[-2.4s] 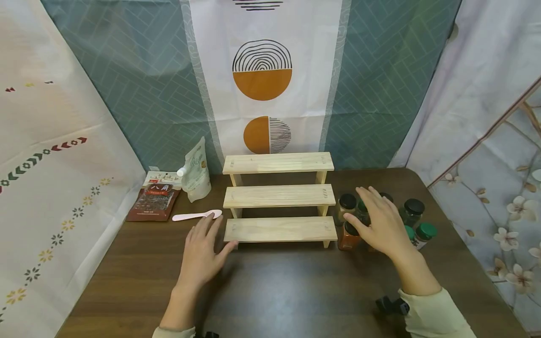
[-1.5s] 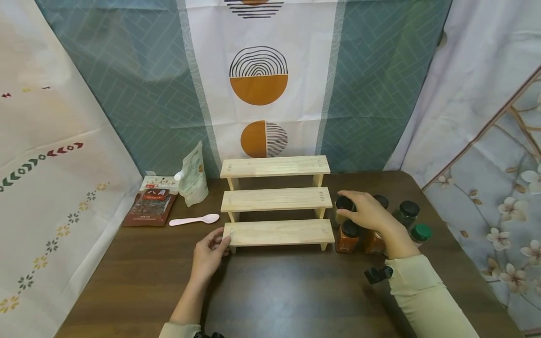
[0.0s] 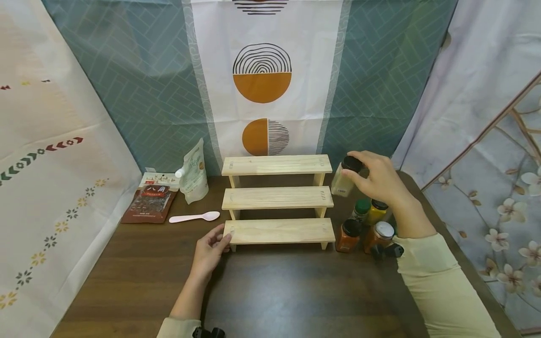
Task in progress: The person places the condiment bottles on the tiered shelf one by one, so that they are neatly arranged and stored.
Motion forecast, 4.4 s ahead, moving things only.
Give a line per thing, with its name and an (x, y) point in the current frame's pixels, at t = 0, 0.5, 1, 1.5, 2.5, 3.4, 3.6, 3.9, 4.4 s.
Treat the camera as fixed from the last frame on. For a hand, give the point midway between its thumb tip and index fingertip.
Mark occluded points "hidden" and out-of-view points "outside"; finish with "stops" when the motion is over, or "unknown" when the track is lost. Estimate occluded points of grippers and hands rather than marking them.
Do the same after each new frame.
black-lidded jar of beige powder: (347, 177) (329, 166) (310, 155) (288, 152) (253, 150) (246, 150) stops
right hand: (343, 163) (327, 150) (304, 141) (281, 136) (243, 136) (241, 135) (253, 137) (270, 141) (299, 155)

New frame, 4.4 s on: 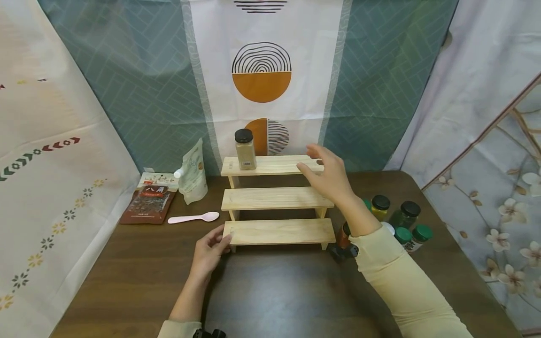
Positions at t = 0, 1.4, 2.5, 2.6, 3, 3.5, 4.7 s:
small green-capped spice shaker: (367, 205) (367, 205) (361, 211) (361, 210) (359, 203) (356, 184) (319, 156)
right hand: (299, 155) (354, 189) (358, 206) (358, 205) (357, 194) (353, 173) (315, 145)

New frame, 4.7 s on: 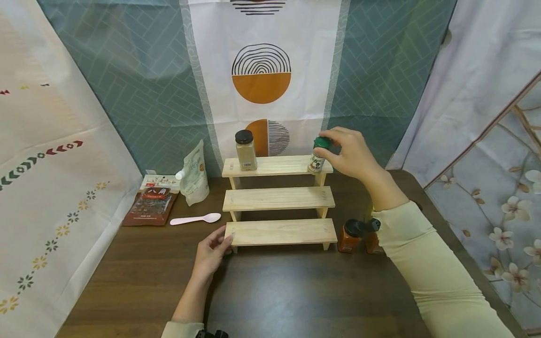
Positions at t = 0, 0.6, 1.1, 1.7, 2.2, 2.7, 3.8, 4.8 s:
small green-capped spice shaker: (319, 156) (295, 153) (282, 150) stops
right hand: (315, 145) (289, 141) (273, 139) (277, 136) (295, 146) (316, 154) (350, 173) (374, 191)

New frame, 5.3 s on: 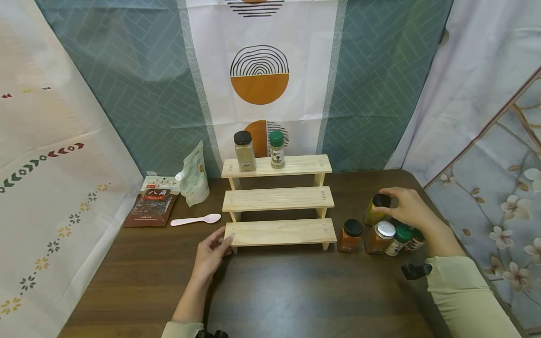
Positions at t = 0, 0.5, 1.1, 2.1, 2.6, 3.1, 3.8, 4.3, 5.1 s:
black-lidded jar of yellow powder: (376, 209) (374, 207) (369, 186) (350, 159) (333, 152) (317, 149) (311, 148) stops
right hand: (375, 201) (373, 198) (369, 175) (349, 145) (330, 137) (312, 133) (308, 134) (329, 145) (360, 166)

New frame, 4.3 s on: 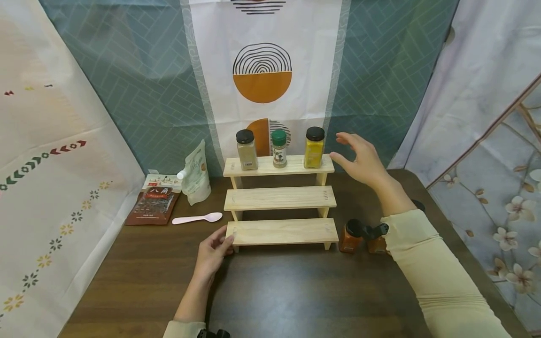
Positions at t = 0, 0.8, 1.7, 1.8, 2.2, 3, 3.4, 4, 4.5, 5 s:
black-lidded jar of green herbs: (418, 206) (418, 206) (418, 206) (418, 206) (411, 215) (402, 209) (389, 200) (367, 187) (346, 186) (321, 186)
right hand: (332, 144) (363, 166) (396, 189) (399, 192) (406, 203) (402, 200) (389, 188) (368, 175) (345, 173) (319, 174)

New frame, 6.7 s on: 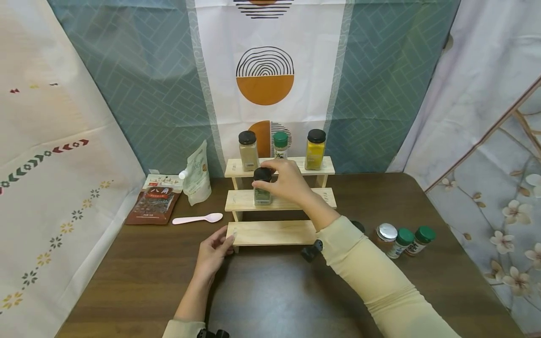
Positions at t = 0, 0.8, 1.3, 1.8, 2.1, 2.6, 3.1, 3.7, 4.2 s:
black-lidded jar of green herbs: (263, 187) (252, 186) stops
black-lidded jar of red powder: (358, 228) (358, 228) (358, 228) (358, 228) (358, 228) (358, 228) (358, 228) (358, 228) (358, 244)
right hand: (253, 175) (241, 176) (261, 178) (290, 186) (307, 191) (325, 199) (338, 210) (346, 226) (348, 233)

